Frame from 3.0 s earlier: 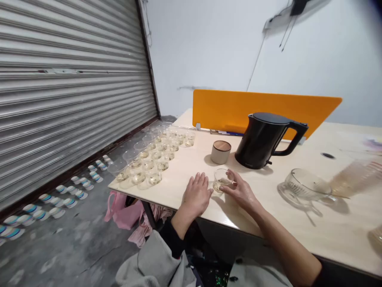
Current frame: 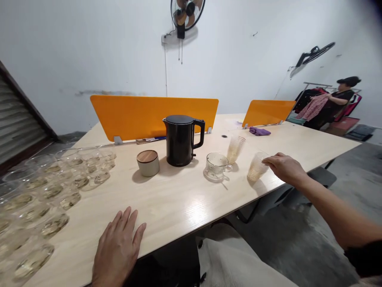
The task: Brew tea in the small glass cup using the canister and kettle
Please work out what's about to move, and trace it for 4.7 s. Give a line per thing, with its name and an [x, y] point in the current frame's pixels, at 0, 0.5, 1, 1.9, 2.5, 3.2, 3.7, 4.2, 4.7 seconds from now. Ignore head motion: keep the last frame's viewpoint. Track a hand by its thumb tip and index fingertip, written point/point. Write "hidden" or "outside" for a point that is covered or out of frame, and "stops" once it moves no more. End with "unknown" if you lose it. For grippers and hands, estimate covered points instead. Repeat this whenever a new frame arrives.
small clear cup: [261, 163] [267, 151] [170, 181] [148, 190] stops
ceramic tea canister: [149, 165] [149, 165] [149, 165] [149, 165] [149, 165] [149, 165] [147, 162] [170, 181] [151, 220]
round wooden lid: [147, 156] [147, 156] [147, 156] [147, 156] [147, 156] [147, 156] [147, 152] [175, 170] [156, 210]
left hand: [140, 226]/[136, 212] [141, 225]/[136, 211] [140, 220]/[137, 208] [141, 220]/[137, 207] [141, 221]/[136, 208] [141, 220]/[136, 207] [140, 220]/[136, 207] [137, 224]/[133, 209] [163, 229]/[146, 205]
right hand: [265, 160]/[261, 163] [276, 152]/[271, 152] [178, 182]/[176, 185] [157, 194]/[146, 189] [198, 151]/[202, 141] [146, 156]/[152, 142] [139, 158]/[145, 143] [166, 181]/[169, 155] [149, 224]/[151, 191]

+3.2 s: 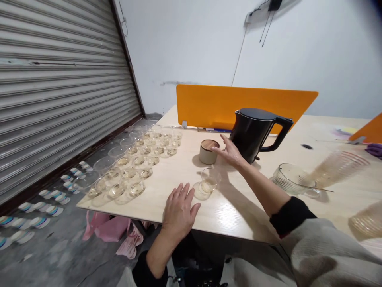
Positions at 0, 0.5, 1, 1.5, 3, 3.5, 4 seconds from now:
ceramic tea canister: [208, 154] [209, 153] [242, 182] [209, 209] [213, 209] stops
round wooden lid: [209, 145] [210, 144] [252, 173] [216, 202] [253, 204] stops
long gold spoon: [316, 188] [316, 188] [316, 188] [316, 188] [316, 188] [307, 187] hidden
left hand: [197, 202]/[194, 189] [197, 202]/[194, 189] [198, 206]/[197, 191] [219, 224]/[207, 193] [222, 225]/[204, 190] stops
right hand: [211, 147]/[217, 135] [204, 147]/[211, 135] [239, 180]/[247, 154] [209, 212]/[216, 183] [281, 205]/[291, 196] [311, 181]/[308, 186] unknown

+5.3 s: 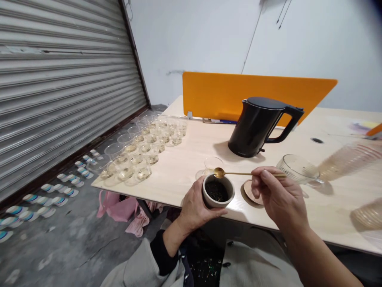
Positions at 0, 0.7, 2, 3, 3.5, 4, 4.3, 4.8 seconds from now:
ceramic tea canister: [217, 193] [218, 193] [217, 193] [217, 193] [218, 194] [217, 198] [223, 202] [220, 203]
round wooden lid: [252, 192] [252, 192] [252, 192] [252, 192] [253, 193] [233, 201] [236, 203] [227, 200]
long gold spoon: [245, 174] [231, 166] [312, 159] [318, 177] stops
left hand: [226, 211]/[208, 175] [226, 211]/[210, 176] [224, 210]/[207, 177] [224, 209]/[208, 177] [225, 210]/[207, 177] [231, 216]/[212, 182] [236, 217]/[220, 184] [234, 209]/[223, 181]
right hand: [261, 172]/[256, 173] [235, 168]/[228, 168] [322, 160]/[317, 159] unknown

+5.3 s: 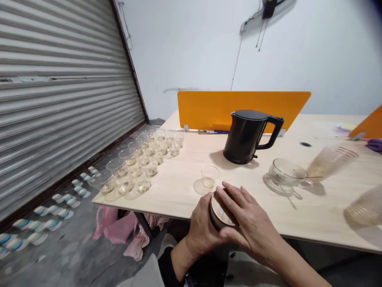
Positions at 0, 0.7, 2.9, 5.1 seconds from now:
ceramic tea canister: [218, 211] [203, 147] stops
round wooden lid: [224, 208] [203, 139] stops
black electric kettle: [245, 137] [245, 137] [245, 138] [269, 193]
left hand: [236, 229]/[217, 193] [209, 152]/[200, 139] [207, 167]/[204, 154] [268, 213]/[239, 181]
right hand: [219, 232]/[217, 188] [248, 201]/[242, 194] [268, 122]/[271, 128] unknown

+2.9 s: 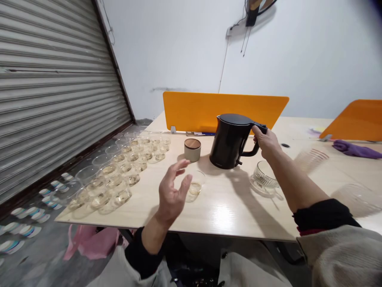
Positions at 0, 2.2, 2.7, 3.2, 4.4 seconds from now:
black electric kettle: [230, 141] [254, 200] [249, 199] [245, 197] hidden
left hand: [190, 175]/[187, 161] [251, 225]/[224, 187] [242, 218]/[221, 186] [239, 214]/[219, 185] unknown

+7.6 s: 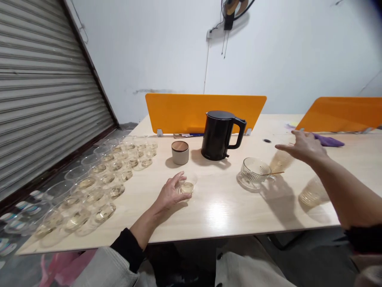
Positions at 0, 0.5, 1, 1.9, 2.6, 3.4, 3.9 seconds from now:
stack of clear plastic cups: [282, 159] [284, 160] [288, 167] stops
left hand: [190, 194]/[184, 172] [190, 196]/[188, 180] [191, 198]/[186, 178] [188, 194]/[182, 177] [173, 192]/[170, 175] [175, 192]/[174, 179] [167, 168]/[167, 157]
right hand: [276, 142]/[293, 131] [274, 156]/[288, 144] [276, 154]/[294, 141] [276, 175]/[286, 156] [210, 194]/[210, 177] [195, 196]/[198, 181] [195, 196]/[199, 181]

